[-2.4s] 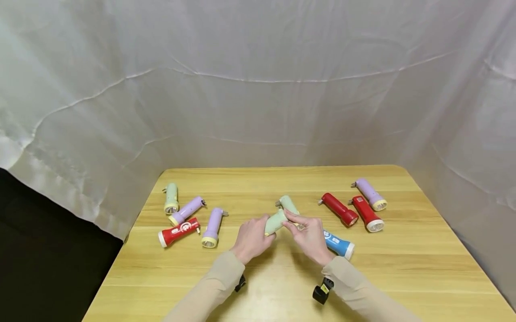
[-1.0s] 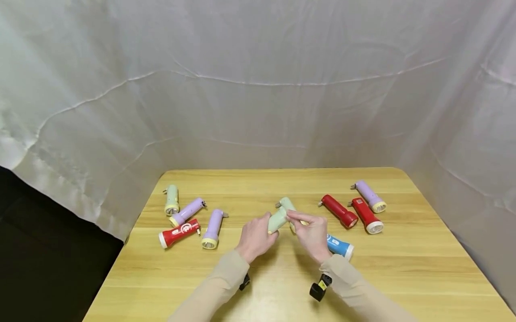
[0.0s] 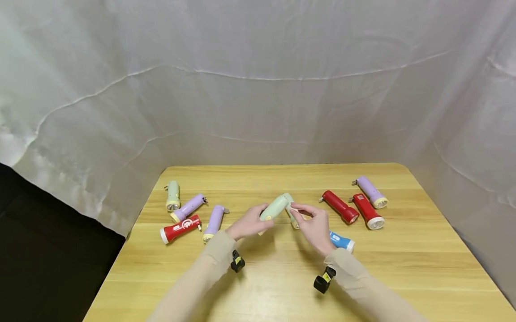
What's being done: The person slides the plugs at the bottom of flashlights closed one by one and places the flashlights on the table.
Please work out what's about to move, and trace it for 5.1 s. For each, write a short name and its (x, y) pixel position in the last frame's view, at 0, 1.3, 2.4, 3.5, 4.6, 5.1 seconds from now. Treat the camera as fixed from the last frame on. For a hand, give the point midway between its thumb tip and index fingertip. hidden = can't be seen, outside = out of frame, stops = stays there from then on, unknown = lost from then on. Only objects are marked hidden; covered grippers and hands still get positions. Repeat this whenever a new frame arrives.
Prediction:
pale green flashlight: (272, 211) (236, 185) stops
left hand: (276, 216) (240, 190) (238, 187) (238, 183) (259, 197) (260, 201)
right hand: (291, 209) (296, 224) (292, 225) (295, 223) (289, 209) (290, 213)

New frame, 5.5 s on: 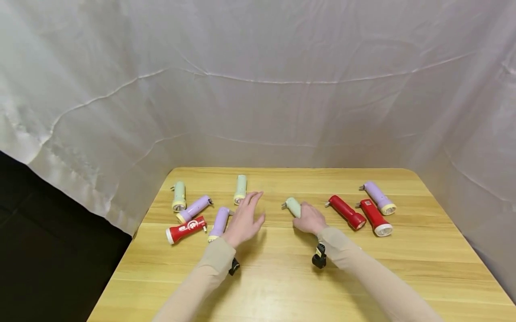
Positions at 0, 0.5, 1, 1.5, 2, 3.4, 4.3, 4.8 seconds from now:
pale green flashlight: (295, 209) (299, 208) (301, 211) (301, 216) (302, 218) (301, 222) (300, 225) (301, 227)
left hand: (265, 202) (263, 197) (269, 190) (288, 194) (292, 204) (294, 208) (289, 214) (291, 219)
right hand: (299, 216) (299, 210) (298, 212) (299, 220) (302, 222) (300, 224) (299, 226) (299, 229)

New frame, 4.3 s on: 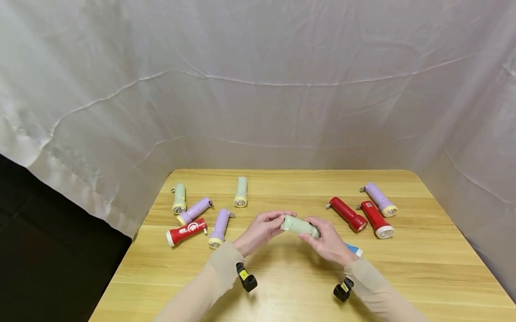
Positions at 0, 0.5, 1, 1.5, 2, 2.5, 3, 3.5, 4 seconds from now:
pale green flashlight: (301, 227) (301, 230) (301, 229) (300, 226) (296, 231) (290, 232) (280, 228) (279, 209) (271, 198)
left hand: (290, 216) (292, 221) (292, 219) (291, 213) (287, 211) (281, 210) (274, 205) (255, 213) (246, 225)
right hand: (300, 228) (300, 231) (299, 230) (298, 229) (295, 235) (292, 240) (284, 237) (277, 216) (268, 206)

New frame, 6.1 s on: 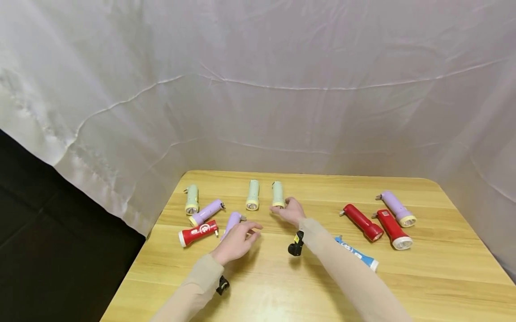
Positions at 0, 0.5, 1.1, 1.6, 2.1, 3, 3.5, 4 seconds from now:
blue flashlight: (356, 253) (356, 253) (356, 253) (356, 253) (353, 255) (349, 252) (342, 245) (337, 234)
left hand: (263, 230) (270, 225) (287, 225) (301, 230) (312, 242) (306, 240) (301, 232) (304, 222)
right hand: (280, 204) (289, 203) (312, 210) (335, 238) (347, 252) (348, 257) (339, 246) (333, 234)

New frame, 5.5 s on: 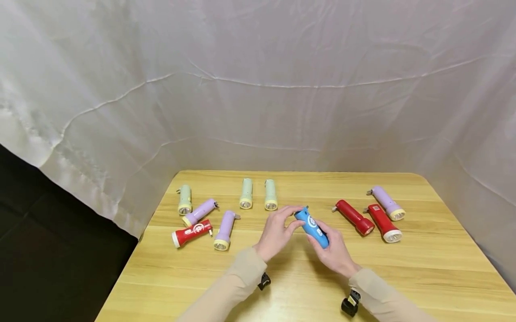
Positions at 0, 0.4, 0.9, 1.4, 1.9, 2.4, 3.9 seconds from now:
left hand: (306, 214) (307, 213) (307, 213) (303, 213) (302, 213) (302, 213) (297, 205)

